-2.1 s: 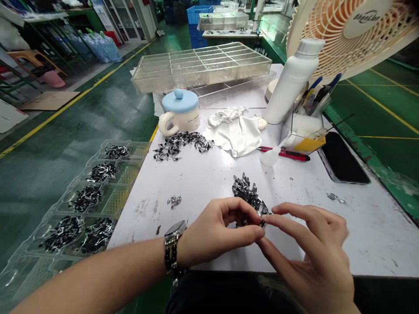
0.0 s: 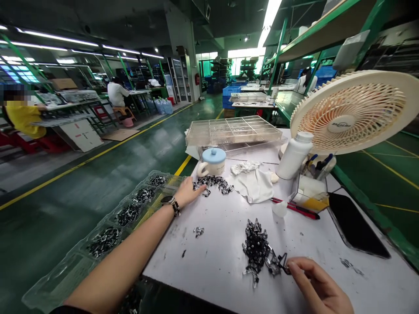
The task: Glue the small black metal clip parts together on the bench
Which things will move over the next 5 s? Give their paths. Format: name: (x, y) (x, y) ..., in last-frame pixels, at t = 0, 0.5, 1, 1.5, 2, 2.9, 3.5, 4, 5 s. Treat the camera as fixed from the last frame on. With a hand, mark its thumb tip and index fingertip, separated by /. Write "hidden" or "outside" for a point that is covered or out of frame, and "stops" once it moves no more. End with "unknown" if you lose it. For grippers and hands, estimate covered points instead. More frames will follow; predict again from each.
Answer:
small black metal clip: hidden hidden (291, 282) (285, 281) (271, 255) stops
translucent white glue bottle: (280, 209) (280, 209) (280, 209) (280, 209) (282, 205) (312, 235) (308, 235) (323, 237) (330, 224)
left hand: (205, 186)/(200, 178) (221, 193)/(219, 179) (261, 276)/(267, 239) (285, 292)/(285, 268) (265, 259)/(266, 245) stops

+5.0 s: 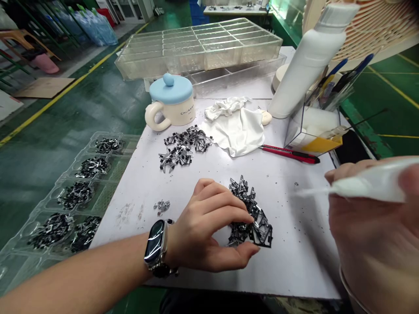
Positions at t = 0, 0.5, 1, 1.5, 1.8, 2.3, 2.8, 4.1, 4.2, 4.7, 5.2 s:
small black metal clip: (262, 236) (274, 295) hidden hidden hidden outside (275, 310) (264, 270) stops
translucent white glue bottle: (380, 182) (274, 160) stops
tiny silver metal insert: hidden hidden hidden (171, 203) (187, 202) (299, 227) (292, 211) (269, 262) stops
left hand: (257, 243)/(250, 223) outside/(264, 273) unknown
right hand: (405, 170)/(390, 186) (276, 164)/(302, 156) (173, 207)/(166, 211) (173, 200)/(174, 204) (189, 204)/(195, 195) (299, 223)/(294, 225) (295, 213)/(293, 208) (274, 268)/(272, 264) (273, 268)/(272, 263) (275, 271)/(273, 266) (273, 270)/(273, 267)

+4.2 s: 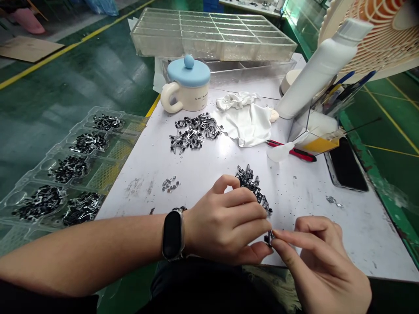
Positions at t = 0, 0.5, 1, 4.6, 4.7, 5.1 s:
thin dark metal rod: (359, 127) (359, 127) (359, 127) hidden (397, 113) hidden
left hand: (276, 247)/(268, 227) (274, 250)/(268, 227) (274, 248)/(268, 226) (269, 235)/(262, 221) stops

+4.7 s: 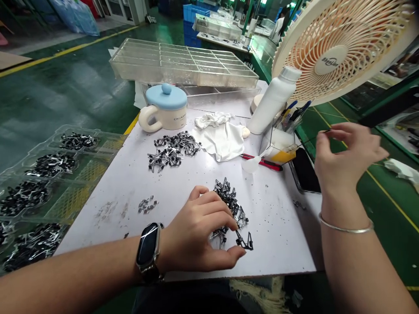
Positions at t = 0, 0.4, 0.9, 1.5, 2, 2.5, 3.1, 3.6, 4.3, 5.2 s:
small black metal clip: (245, 242) (245, 242) (245, 239) (245, 240) (244, 241) (245, 242) (244, 244) (244, 245) (246, 249) (253, 248)
thin dark metal rod: (318, 137) hidden hidden hidden (297, 142) stops
tiny silver metal insert: hidden (304, 206) (313, 215) (305, 222) (255, 239) (252, 239) (251, 240) (250, 244) hidden hidden
left hand: (241, 245)/(235, 232) (243, 243)/(236, 232) (242, 242)/(237, 232) (242, 243)/(235, 232) (241, 246)/(240, 232) (240, 245)/(241, 232) (241, 249)/(241, 234) (241, 247)/(240, 234) (243, 250)/(240, 236) (245, 250)/(244, 234)
right hand: (318, 140)/(328, 129) (311, 210)/(310, 206) (316, 216)/(319, 212) (300, 226)/(305, 219) (256, 247)/(256, 243) (255, 244)/(254, 240) (254, 245)/(254, 239) (253, 250)/(253, 247) (255, 251)/(255, 248) (259, 255)/(262, 236)

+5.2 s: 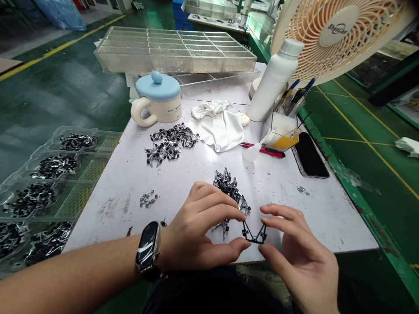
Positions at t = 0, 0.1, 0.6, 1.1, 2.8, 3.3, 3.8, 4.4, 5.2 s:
small black metal clip: (254, 235) (256, 236) (250, 239) (246, 240) (232, 217) (232, 217) (231, 214) (234, 215) (246, 228)
left hand: (246, 238)/(245, 222) (245, 243)/(248, 220) (250, 241)/(249, 240) (248, 238)/(244, 235) (231, 212)/(227, 214) (232, 213)/(228, 215) (233, 212)/(224, 214) (237, 213)/(228, 213) (248, 237)/(242, 227)
right hand: (261, 242)/(264, 223) (262, 243)/(267, 227) (252, 242)/(256, 226) (252, 235)/(251, 227) unknown

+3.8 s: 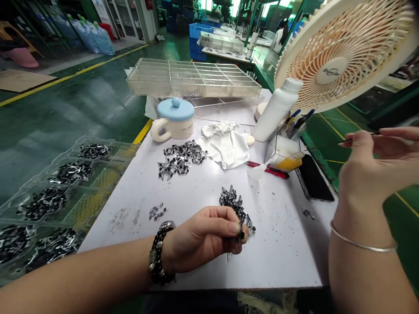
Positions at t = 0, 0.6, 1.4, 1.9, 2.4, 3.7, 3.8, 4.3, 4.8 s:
small black metal clip: (241, 234) (243, 234) (254, 249) (251, 243) hidden hidden hidden hidden hidden
translucent white glue bottle: (256, 173) (256, 173) (256, 173) (256, 173) (256, 173) (256, 173) (256, 173) (263, 171) (320, 203)
left hand: (242, 232)/(234, 233) (247, 233)/(237, 232) (256, 258)/(250, 248) (257, 252)/(248, 245) (184, 172)/(180, 173) (246, 238)/(245, 217) (244, 236)/(243, 216) (246, 243)/(241, 225) (245, 242)/(239, 226)

